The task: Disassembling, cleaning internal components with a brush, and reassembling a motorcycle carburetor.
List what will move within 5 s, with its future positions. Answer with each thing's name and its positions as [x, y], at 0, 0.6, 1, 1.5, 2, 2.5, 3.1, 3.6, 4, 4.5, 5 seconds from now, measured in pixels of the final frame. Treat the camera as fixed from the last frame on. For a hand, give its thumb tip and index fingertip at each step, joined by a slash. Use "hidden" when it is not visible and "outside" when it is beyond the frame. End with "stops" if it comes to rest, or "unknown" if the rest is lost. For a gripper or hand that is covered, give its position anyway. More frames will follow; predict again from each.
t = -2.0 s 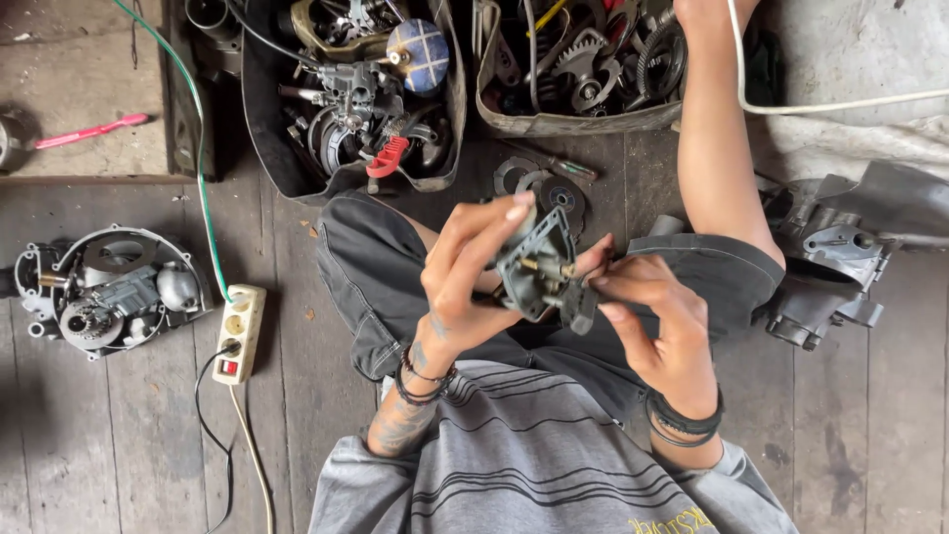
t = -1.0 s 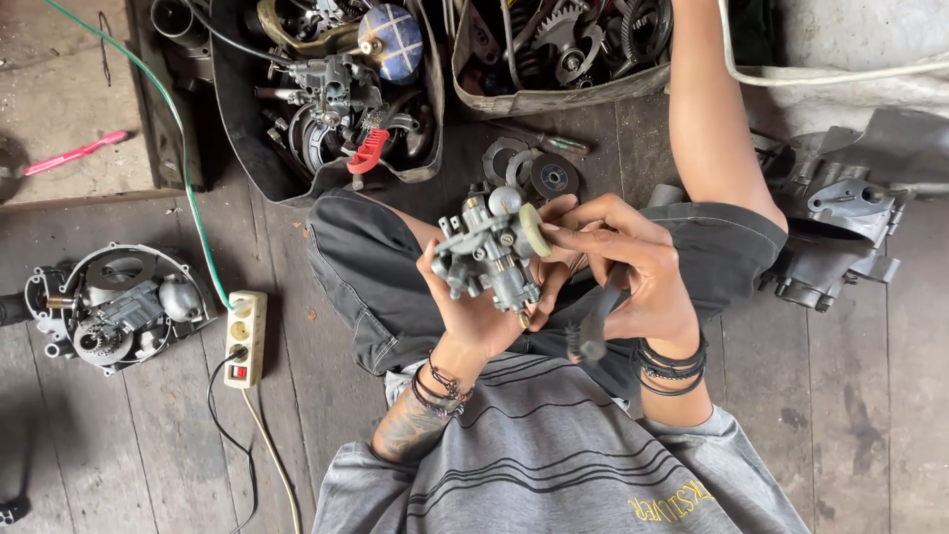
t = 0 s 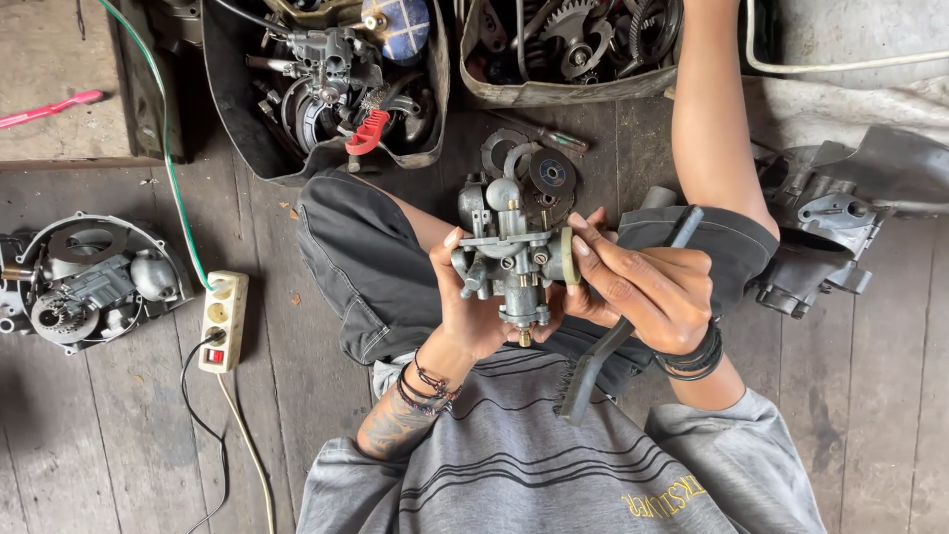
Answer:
grey carburetor body: [513, 267] [525, 282] [536, 288] [503, 285] [450, 247] [442, 246] [474, 223] [509, 258] [493, 229] [518, 227] [479, 230]
dark grey cleaning brush: [615, 334] [619, 321] [609, 329] [632, 343] [624, 149] [585, 163] stops
round beige cap: [569, 255] [565, 293] [570, 285] [570, 265] [602, 161] [575, 178] stops
small brass screw fitting: [525, 338] [520, 347] [532, 356] [489, 347] [455, 311] [450, 311] [514, 269] [530, 275] [545, 280] [563, 271] [532, 251]
left hand: [444, 220]/[553, 258] [466, 237]/[553, 258] [499, 229]/[560, 279] [447, 237]/[523, 243] [400, 217]/[479, 207] [389, 220]/[462, 206] [427, 226]/[487, 203] [537, 288]/[483, 225] [451, 235]/[507, 215] [481, 235]/[544, 210] [473, 255]/[493, 210]
right hand: [586, 262]/[575, 245] [574, 302]/[561, 265] [567, 322]/[564, 254] [603, 278]/[554, 245] [612, 156]/[608, 166] [585, 176]/[584, 181] [587, 177]/[586, 181] [581, 184]/[590, 190] [581, 181]/[586, 194] [580, 184]/[585, 181] [584, 185]/[586, 181]

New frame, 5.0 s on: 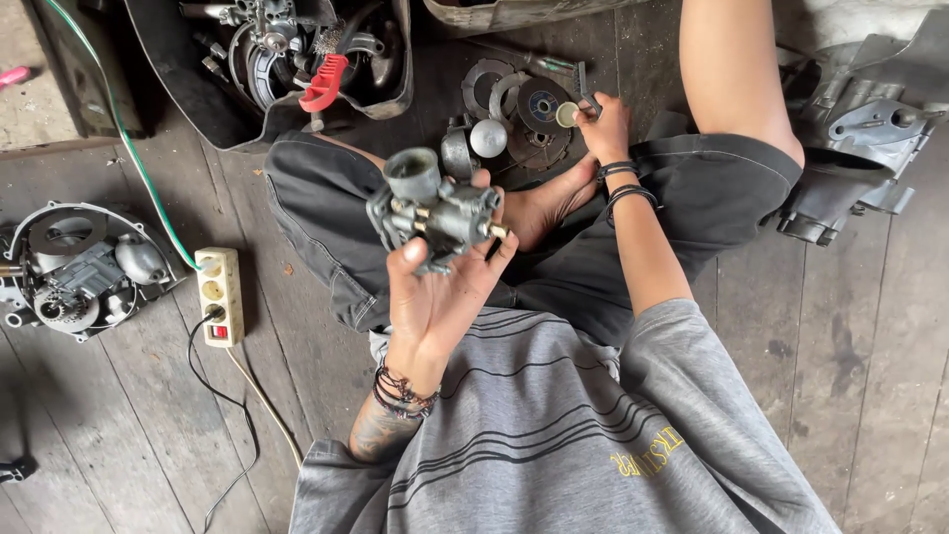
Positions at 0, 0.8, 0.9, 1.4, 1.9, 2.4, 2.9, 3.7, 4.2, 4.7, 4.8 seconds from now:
grey carburetor body: [433, 212] [418, 203] [408, 194] [430, 179] [367, 196] [371, 198] [390, 198] [399, 192] [403, 199] stops
dark grey cleaning brush: [586, 92] [561, 103] [542, 104] [483, 125] [432, 143] hidden hidden [502, 155] [506, 130] [536, 109] [535, 104]
round beige cap: [568, 114] [550, 129] [533, 131] hidden hidden hidden hidden hidden hidden hidden hidden
domed silver metal part: [488, 138] [488, 138] [488, 138] [488, 138] [488, 138] [492, 127] [494, 111] [506, 48] stops
metal carburetor float bowl: [457, 148] [457, 148] [457, 148] [457, 148] [457, 135] [454, 97] stops
small brass screw fitting: [498, 231] [491, 227] [478, 215] [472, 186] [412, 194] [417, 196] [435, 199] [444, 196] [448, 204] stops
left hand: [426, 246]/[451, 184] [421, 240]/[430, 170] [414, 224]/[416, 156] [438, 189]/[427, 184] [378, 206]/[367, 194] [381, 209]/[370, 197] [396, 216]/[392, 193] [409, 205]/[397, 195] [414, 215]/[403, 205] [411, 223]/[408, 196] [410, 223]/[409, 196]
right hand: [580, 115]/[582, 111] [556, 131]/[556, 129] [540, 131]/[540, 126] [478, 156]/[493, 140] [463, 176]/[454, 137] [478, 161]/[476, 125] [493, 142]/[507, 101] [513, 173]/[512, 155] [513, 157]/[518, 147] [541, 149]/[553, 127] [544, 142]/[555, 121]

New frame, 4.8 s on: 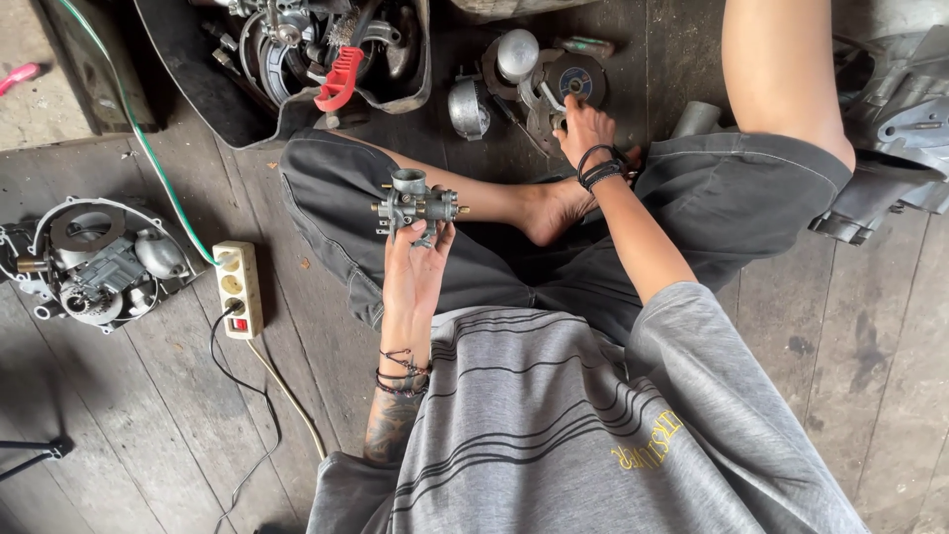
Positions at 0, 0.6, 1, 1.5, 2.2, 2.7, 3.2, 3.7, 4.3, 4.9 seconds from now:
grey carburetor body: [417, 205] [418, 204] [411, 203] [448, 201] [489, 229] [484, 226] [488, 232] [476, 212] [463, 206] [481, 203]
dark grey cleaning brush: [552, 101] [522, 94] [545, 91] [560, 96] stops
small brass screw fitting: [464, 209] [466, 211] [458, 209] [502, 225] [552, 247] [553, 246] [560, 247] [559, 217] [569, 202] [579, 185]
grinding disc with blue label: [577, 83] [580, 54] [590, 51] stops
rusty toothed disc: [544, 125] [579, 98] [587, 97] stops
left hand: [420, 231]/[418, 201] [424, 224]/[417, 205] [413, 228]/[412, 193] [437, 220]/[442, 174] [492, 265]/[466, 172] [481, 263]/[463, 167] [479, 274]/[458, 172] [458, 294]/[442, 137] [453, 299]/[413, 98] [467, 294]/[436, 102]
right hand: [562, 132]/[574, 110] [525, 145]/[526, 110] [544, 115]/[555, 91] [529, 126]/[524, 115] [539, 251]/[546, 255] [534, 276]/[552, 250] [550, 283]/[555, 254] [555, 220]/[557, 235] [578, 178]/[577, 187] [613, 170]/[565, 196]

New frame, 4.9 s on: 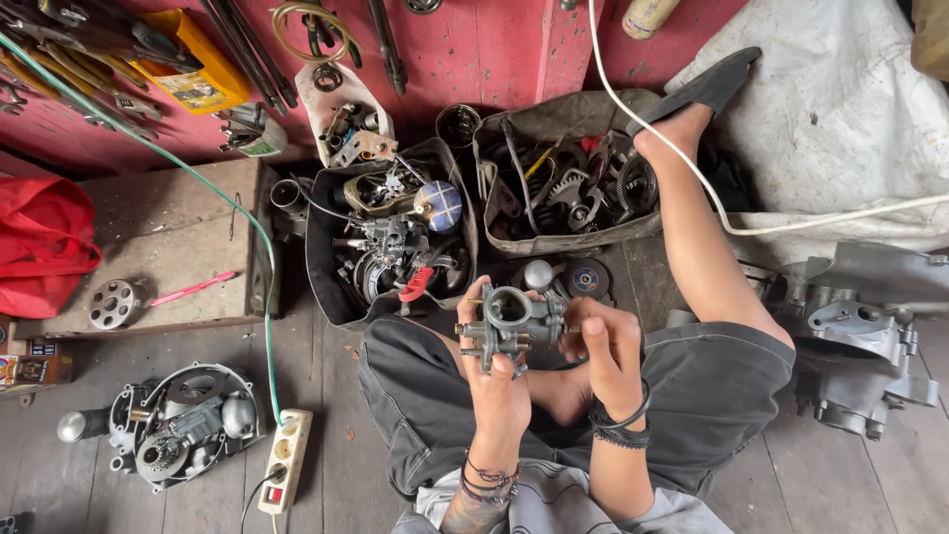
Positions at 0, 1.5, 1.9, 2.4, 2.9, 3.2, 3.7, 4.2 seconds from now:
grey carburetor body: [512, 323] [505, 317] [502, 307] [394, 306] [399, 315] [426, 304] [444, 300] [518, 318]
left hand: [502, 363]/[488, 280] [502, 353]/[489, 277] [475, 346]/[465, 265] [368, 345]/[367, 275] [370, 350]/[372, 287] [396, 336]/[403, 279] [421, 337]/[421, 283] [562, 327]/[516, 280]
right hand: [588, 313]/[566, 341] [562, 321]/[559, 320] [571, 314]/[574, 322] [600, 280]/[596, 280] [525, 349]/[532, 344] [530, 327]/[534, 325] [542, 317]/[539, 310] [591, 306]/[593, 302]

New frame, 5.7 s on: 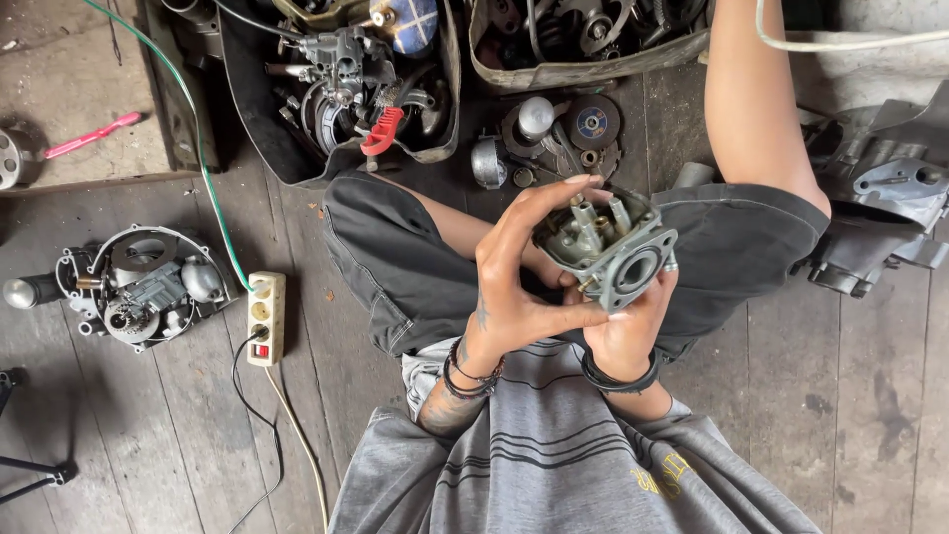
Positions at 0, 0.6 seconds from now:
grey carburetor body: [608, 249] [572, 283]
left hand: [626, 310]/[582, 185] [601, 366]/[569, 244]
right hand: [584, 287]/[640, 242] [646, 334]/[658, 311]

